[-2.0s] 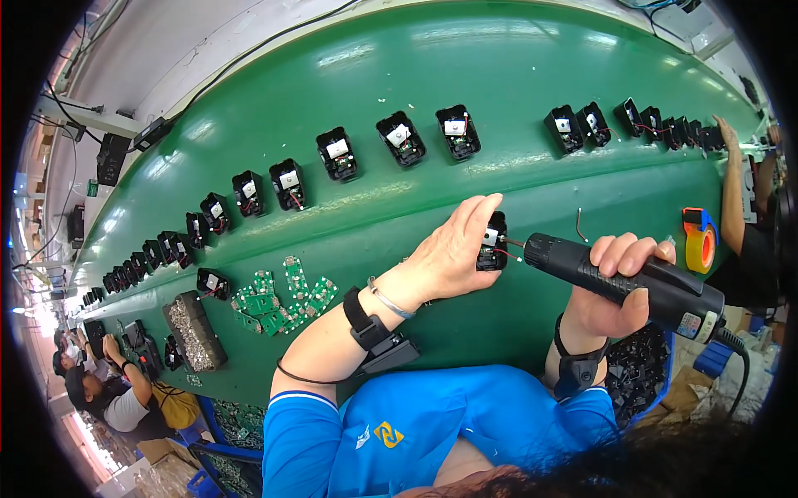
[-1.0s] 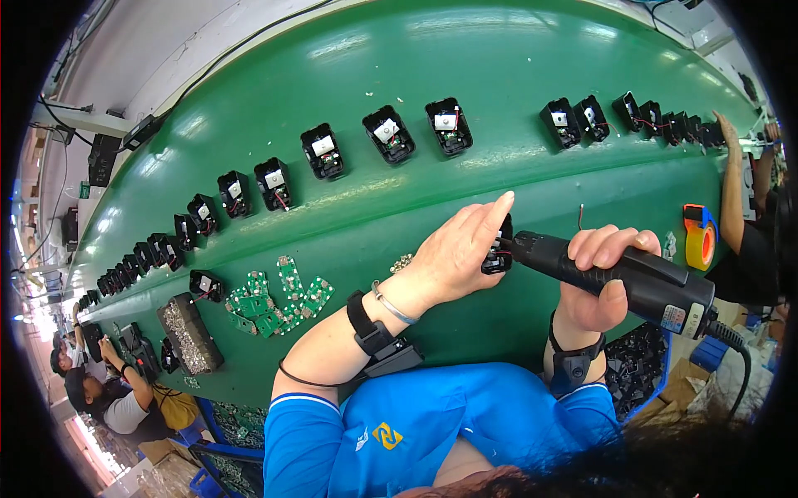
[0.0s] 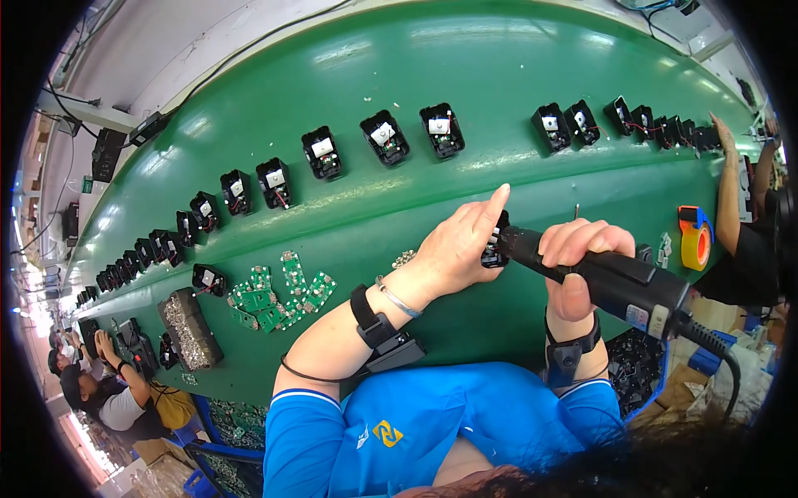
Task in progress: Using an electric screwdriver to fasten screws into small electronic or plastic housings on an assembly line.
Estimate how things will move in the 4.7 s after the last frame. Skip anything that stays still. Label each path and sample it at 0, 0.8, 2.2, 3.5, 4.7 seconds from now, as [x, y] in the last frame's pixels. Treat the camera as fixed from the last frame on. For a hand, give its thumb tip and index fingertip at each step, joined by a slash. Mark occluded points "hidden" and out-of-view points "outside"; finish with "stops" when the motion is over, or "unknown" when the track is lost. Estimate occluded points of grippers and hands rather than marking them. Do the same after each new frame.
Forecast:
black electric screwdriver: [596, 273] [656, 291] [582, 314] [686, 215] [642, 139]
black plastic housing with circuit board: [495, 242] [486, 120] stops
left hand: [492, 263]/[509, 186] [482, 202]/[492, 170] [455, 276]/[464, 278] [542, 177]/[539, 110] [541, 162]/[543, 110]
right hand: [569, 286]/[598, 239] [685, 306]/[699, 259] [649, 352]/[662, 268] [698, 213]/[712, 184] [638, 122]/[652, 104]

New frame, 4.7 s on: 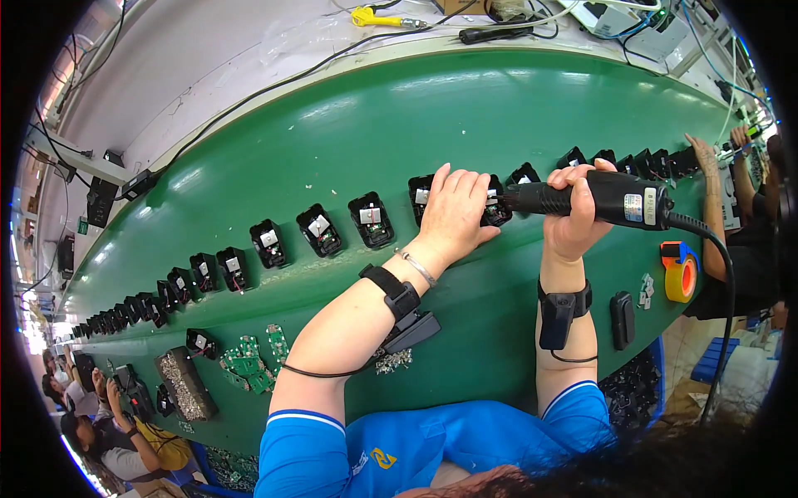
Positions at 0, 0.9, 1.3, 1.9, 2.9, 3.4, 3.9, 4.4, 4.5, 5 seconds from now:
black electric screwdriver: [586, 199] [580, 187] [607, 276] [526, 390] [560, 427] [607, 425] [589, 385] stops
black plastic housing with circuit board: [203, 344] [203, 344] [203, 344] [203, 344] [207, 360] [471, 371] [478, 346] [484, 345] [485, 346] [490, 346]
left hand: [491, 228]/[488, 177] [491, 228]/[489, 177] [497, 256]/[501, 201] [523, 431]/[503, 406] [240, 363]/[189, 339] [469, 383]/[470, 321] [477, 360]/[478, 304] [481, 361]/[479, 300] [482, 361]/[479, 300] [483, 360]/[488, 299]
right hand: [581, 182]/[598, 157] [560, 172]/[581, 149] [579, 273]/[593, 233] [464, 378]/[484, 336] [570, 440]/[605, 368] [623, 455]/[662, 390] [589, 401]/[616, 349] [584, 393]/[608, 342] [582, 395]/[607, 344] [571, 398]/[604, 356]

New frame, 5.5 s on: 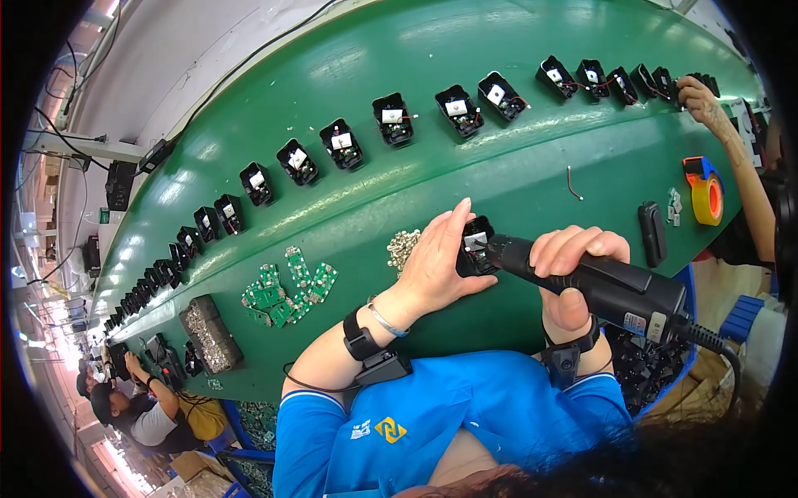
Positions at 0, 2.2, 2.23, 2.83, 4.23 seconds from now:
black electric screwdriver: [589, 280] [633, 255] [636, 256] [664, 282] [702, 261]
black plastic housing with circuit board: [476, 247] [503, 236] stops
left hand: [486, 278]/[468, 199] [491, 278]/[489, 207] [491, 278]/[489, 207] [506, 273]/[505, 253] [537, 292]/[544, 252]
right hand: [561, 299]/[597, 244] [653, 274]/[659, 215] [657, 271]/[662, 213] [700, 310]/[707, 237] [733, 283]/[728, 207]

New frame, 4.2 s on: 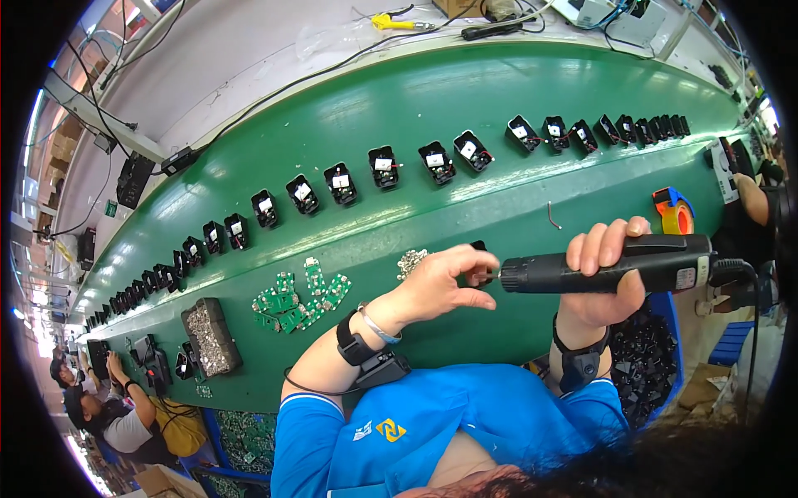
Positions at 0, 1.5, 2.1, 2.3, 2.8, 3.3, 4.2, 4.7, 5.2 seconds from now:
black electric screwdriver: [606, 266] [591, 180] [603, 185] [611, 212] [597, 259] [585, 243] [614, 241] [619, 259] [607, 262]
black plastic housing with circuit board: [478, 261] [478, 261] [483, 261] [485, 261] [491, 261] [491, 247] [499, 232] [499, 232] [506, 241]
left hand: [488, 305]/[495, 274] [556, 248]/[546, 146] [633, 213]/[641, 138] [548, 252]/[529, 147] [490, 291]/[489, 233] [495, 280]/[491, 229] [505, 287]/[502, 231] [510, 275]/[513, 252] [501, 290]/[507, 227]
right hand: [637, 280]/[632, 224] [561, 166]/[580, 140] [577, 174]/[599, 151] [596, 191]/[617, 161] [608, 260]/[616, 220] [591, 251]/[600, 208] [646, 237]/[642, 206] [656, 267]/[653, 221] [624, 276]/[635, 230]

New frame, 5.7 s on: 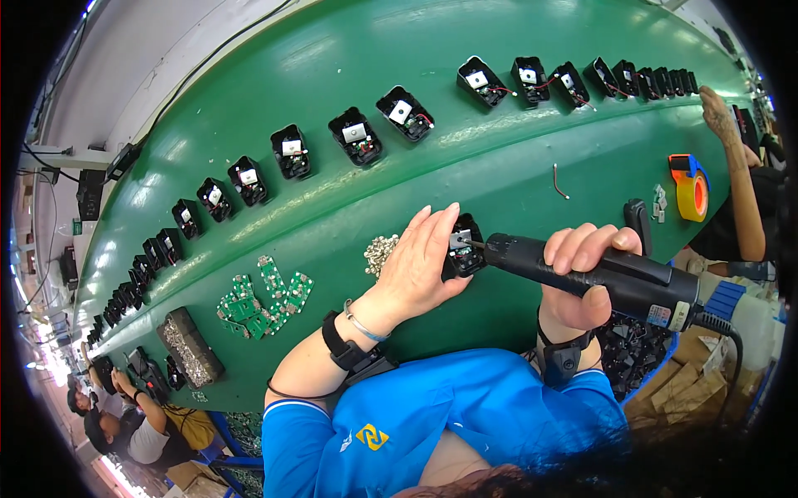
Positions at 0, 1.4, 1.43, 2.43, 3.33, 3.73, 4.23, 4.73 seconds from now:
black electric screwdriver: [594, 273] [592, 279] [593, 279] [602, 262] [603, 218] [605, 203] [640, 219] [624, 237]
black plastic housing with circuit board: [464, 245] [477, 242] [477, 242] [491, 237] [496, 243] [514, 239] stops
left hand: [462, 274]/[458, 206] [475, 271]/[477, 197] [476, 270]/[478, 196] [491, 264]/[495, 183] [487, 271]/[492, 197] [516, 286]/[496, 179] [659, 263]/[676, 176] [498, 305]/[495, 208]
right hand: [603, 304]/[619, 233] [564, 301]/[598, 253] [565, 301]/[598, 254] [575, 280]/[601, 227] [559, 213]/[586, 169] [565, 198]/[589, 157] [589, 203]/[607, 165] [588, 219]/[617, 180]

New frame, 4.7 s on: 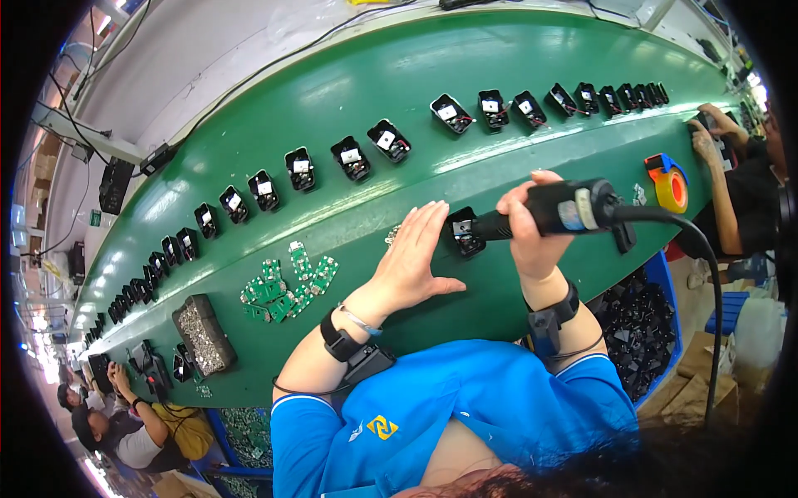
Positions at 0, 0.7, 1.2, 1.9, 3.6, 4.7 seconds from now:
black electric screwdriver: [546, 212] [585, 224] [592, 233] [588, 221] hidden [617, 214]
black plastic housing with circuit board: [465, 233] [465, 233] [465, 233] [465, 233] [481, 224] [493, 225]
left hand: [461, 282]/[450, 203] [472, 260]/[474, 223] [432, 268]/[427, 256] [392, 265]/[388, 252] [481, 252]/[469, 184] [443, 232]/[441, 227]
right hand: [515, 202]/[534, 170] [604, 224]/[607, 178] [619, 229]/[613, 183] [597, 222]/[598, 182] unknown

